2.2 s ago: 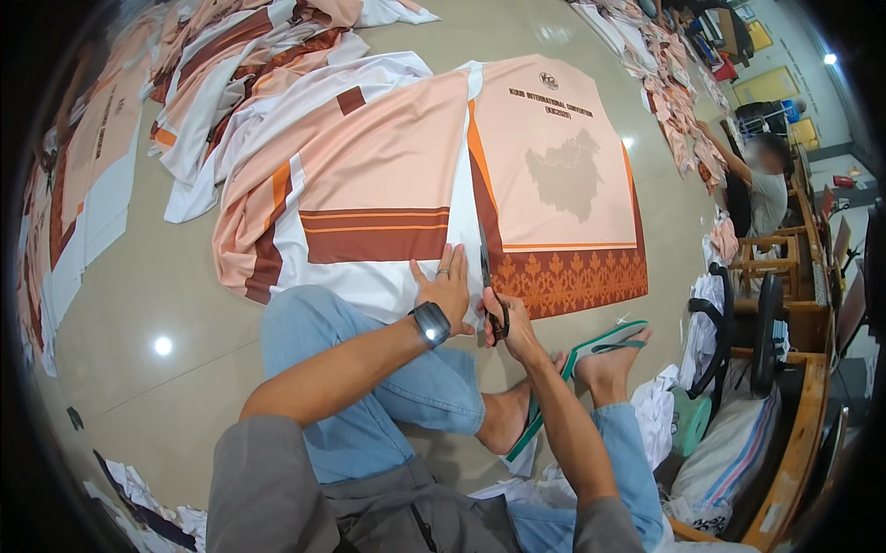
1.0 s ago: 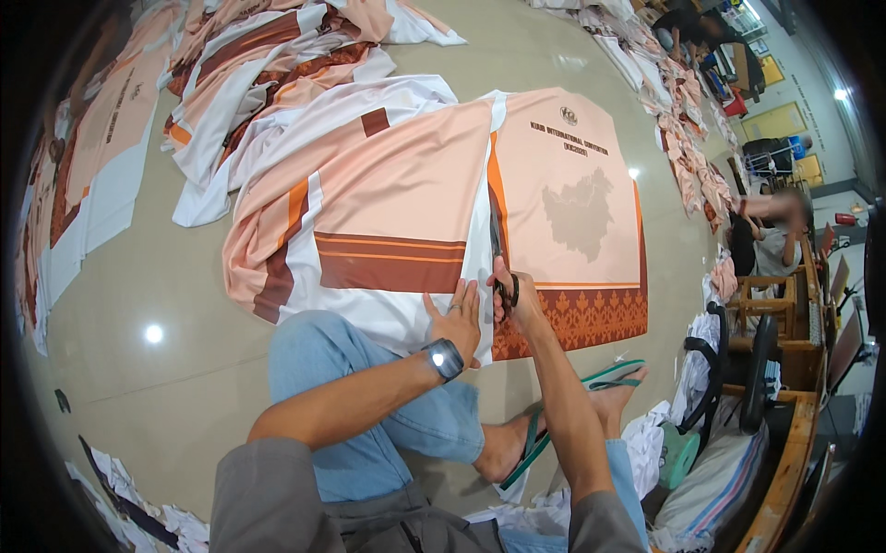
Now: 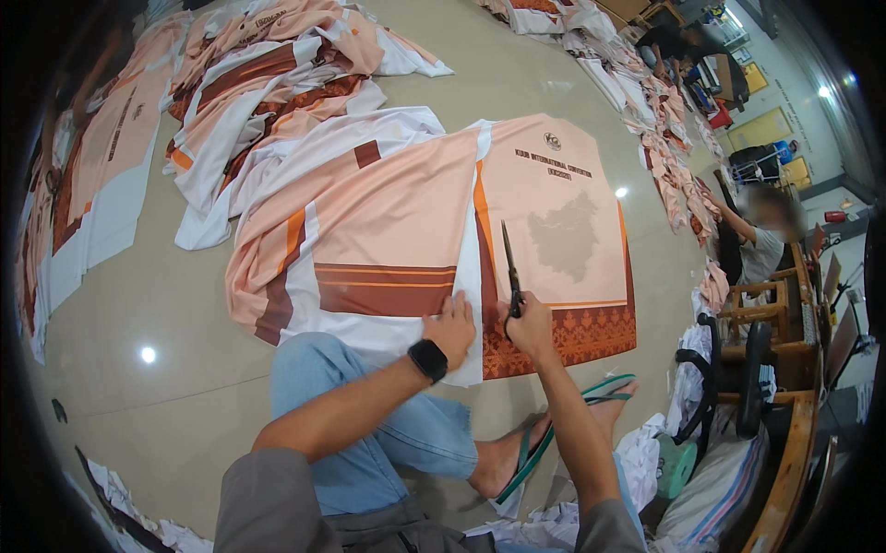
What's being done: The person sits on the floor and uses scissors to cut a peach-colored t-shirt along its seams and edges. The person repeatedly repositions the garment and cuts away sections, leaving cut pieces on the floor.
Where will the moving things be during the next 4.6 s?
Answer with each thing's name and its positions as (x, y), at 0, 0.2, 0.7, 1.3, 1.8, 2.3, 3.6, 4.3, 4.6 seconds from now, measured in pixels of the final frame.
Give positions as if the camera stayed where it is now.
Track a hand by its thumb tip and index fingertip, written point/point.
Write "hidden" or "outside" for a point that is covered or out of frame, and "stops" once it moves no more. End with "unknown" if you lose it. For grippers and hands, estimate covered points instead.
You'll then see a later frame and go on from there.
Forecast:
black scissors: (512, 276) (538, 305) (574, 357) (524, 359) (567, 342) (530, 366) (491, 340) (486, 328) (486, 315)
peach shirt panel with map print: (556, 246) (565, 250) (582, 289) (562, 281) (559, 283) (562, 287) (551, 275) stops
long peach and white printed fabric: (363, 249) (373, 241) (391, 256) (361, 248) (368, 258) (363, 266) (354, 273) stops
left hand: (466, 358)/(463, 307) (433, 294)/(434, 255) (477, 308)/(470, 284) (431, 247)/(403, 203) (452, 362)/(446, 288) (469, 344)/(467, 273) unknown
right hand: (499, 302)/(515, 300) (535, 333)/(556, 311) (562, 381)/(575, 380) (516, 387)/(533, 375) (554, 360)/(567, 360) (522, 386)/(529, 379) (490, 347)/(491, 366) (480, 331)/(484, 350) (481, 318)/(484, 338)

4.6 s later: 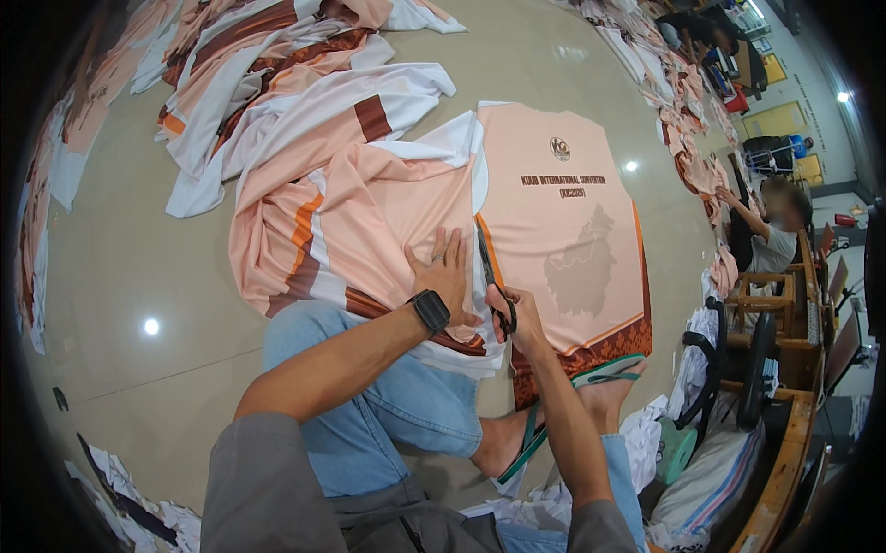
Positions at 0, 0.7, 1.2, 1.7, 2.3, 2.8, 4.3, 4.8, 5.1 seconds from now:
black scissors: (494, 283) (485, 277) (539, 296) (577, 323) (506, 361) (494, 330) (503, 310) (509, 301) (511, 296)
peach shirt panel with map print: (565, 243) (565, 243) (572, 248) (582, 255) (566, 247) stops
long peach and white printed fabric: (352, 238) (352, 238) (361, 230) (375, 242) (360, 248) stops
left hand: (475, 322)/(459, 241) (474, 319)/(462, 243) (431, 264)/(410, 201) (490, 283)/(466, 267) (479, 304)/(473, 233) (480, 306)/(470, 230) unknown
right hand: (490, 287)/(491, 307) (474, 279)/(479, 297) (533, 324)/(552, 313) (562, 344)/(575, 340) (502, 365)/(499, 376) (490, 336)/(480, 351) (499, 314)/(493, 334) (505, 308)/(503, 328) (511, 304)/(509, 324)

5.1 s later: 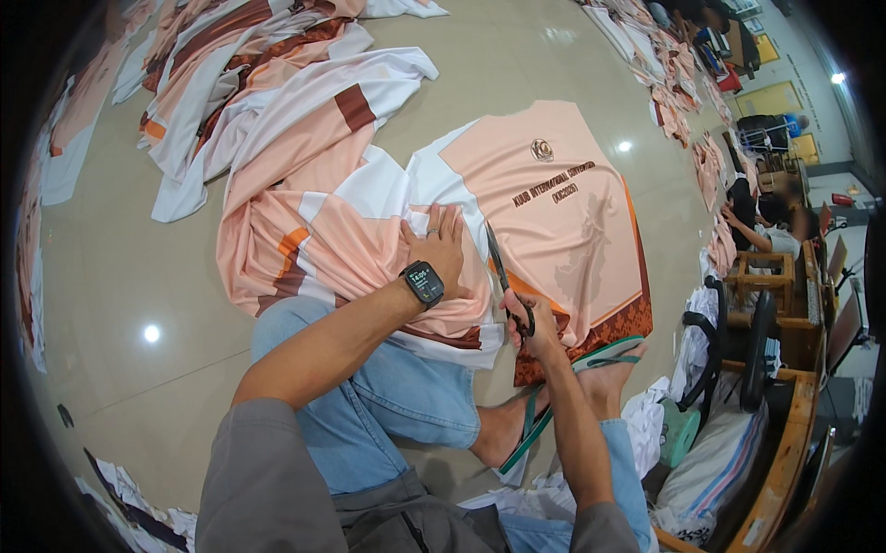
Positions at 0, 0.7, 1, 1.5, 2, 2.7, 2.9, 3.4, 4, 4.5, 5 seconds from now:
black scissors: (505, 282) (509, 273) (575, 257) (564, 308) (506, 328) (499, 311) (502, 303) (503, 282) (500, 262) (494, 247) (487, 238)
peach shirt panel with map print: (559, 228) (559, 228) (562, 227) (559, 260) (557, 250) stops
right hand: (505, 291)/(504, 311) (510, 285)/(514, 303) (565, 279)/(581, 265) (553, 334)/(566, 329) (506, 341)/(506, 357) (495, 321)/(496, 334) (502, 316)/(499, 331) (504, 296)/(505, 314) (500, 274)/(505, 291) (492, 257)/(500, 273) (483, 249)/(495, 265)

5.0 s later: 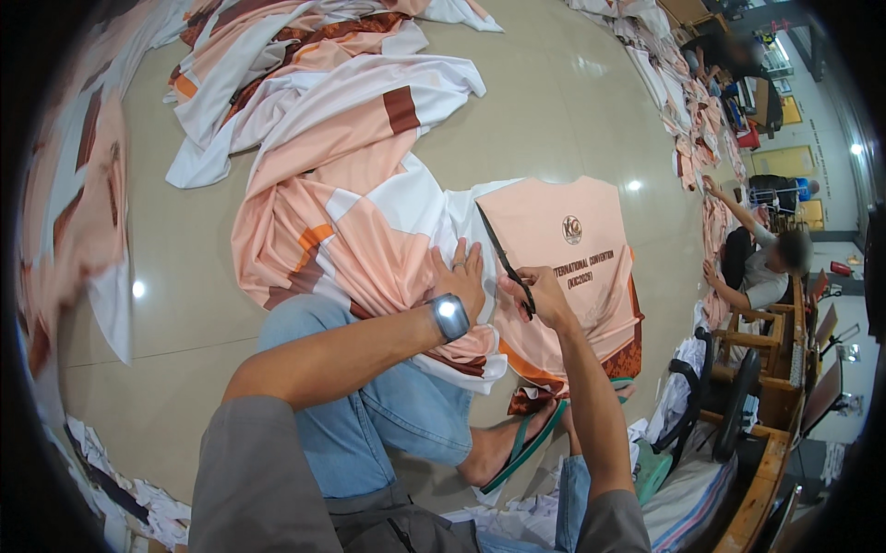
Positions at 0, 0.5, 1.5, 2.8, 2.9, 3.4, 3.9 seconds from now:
black scissors: (508, 265) (498, 261) (546, 322) (474, 343) (469, 340) (458, 337) (468, 328)
left hand: (471, 298)/(477, 257) (471, 304)/(475, 256) (455, 216)/(466, 192) (481, 278)/(481, 274) stops
right hand: (503, 276)/(510, 293) (491, 268)/(498, 287) (540, 346)/(555, 341) (473, 351)/(455, 371) (468, 344)/(448, 365) (450, 335)/(436, 352) (460, 329)/(443, 350)

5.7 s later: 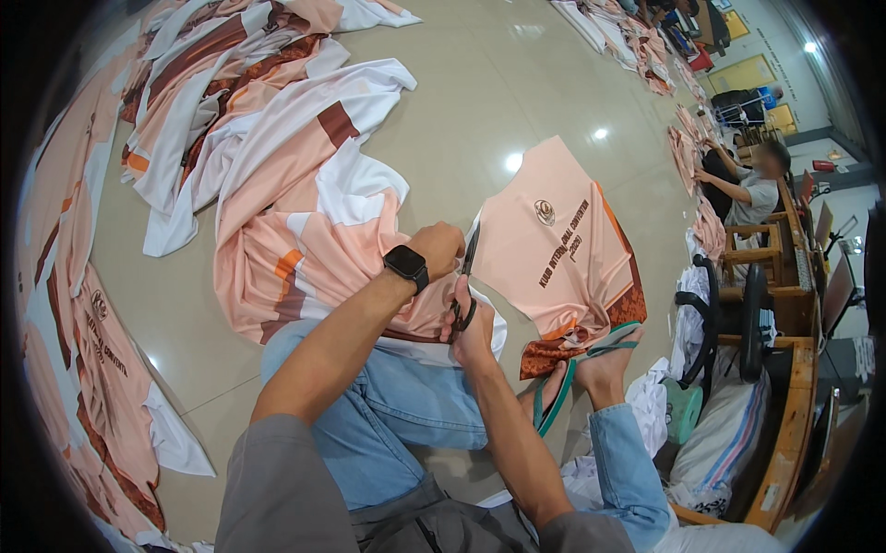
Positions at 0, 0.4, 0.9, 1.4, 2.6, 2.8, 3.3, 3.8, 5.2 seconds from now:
black scissors: (465, 276) (469, 262) (471, 256) (476, 250) (513, 321) (539, 309) (682, 416) (666, 405) (612, 306)
peach shirt panel with map print: (559, 253) (559, 253) (559, 253) (559, 253) (559, 253) (559, 253) (556, 250) (518, 253) (622, 268)
long peach and white printed fabric: (328, 254) (327, 250) (328, 251) (328, 250) (326, 241) (326, 241) (326, 241) (326, 241) (379, 213)
left hand: (453, 263)/(456, 255) (452, 257)/(456, 249) (453, 257)/(453, 252) (453, 257)/(454, 252) (463, 253)/(464, 249) (504, 324)/(507, 318) (543, 318)/(552, 279) (550, 237)/(533, 230) (617, 309)/(602, 300)
right hand: (464, 278)/(449, 304) (470, 262)/(454, 288) (474, 253)/(457, 281) (475, 249)/(460, 275) (498, 318)/(494, 322) (522, 312)/(517, 313) (686, 401)/(680, 404) (671, 394)/(661, 394) (582, 344)/(600, 327)

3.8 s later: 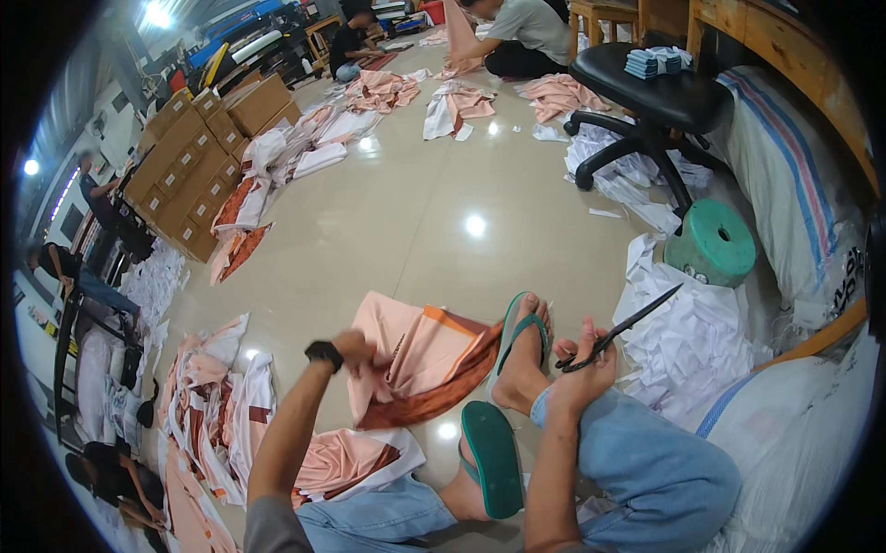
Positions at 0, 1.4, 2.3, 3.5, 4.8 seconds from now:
black scissors: (613, 332) (380, 381) (429, 88) (487, 296) (424, 366)
peach shirt panel with map print: (418, 359) (524, 243) stops
long peach and white printed fabric: (332, 456) (332, 424) (311, 303) (352, 374) (433, 428)
left hand: (381, 351)/(373, 359) (358, 392)/(360, 391) (155, 353)/(152, 338) (295, 498)/(288, 490) (243, 409)/(238, 406)
right hand: (593, 325)/(598, 329) (383, 425)/(394, 398) (397, 136)/(416, 128) (493, 324)/(503, 311) (431, 385)/(437, 373)

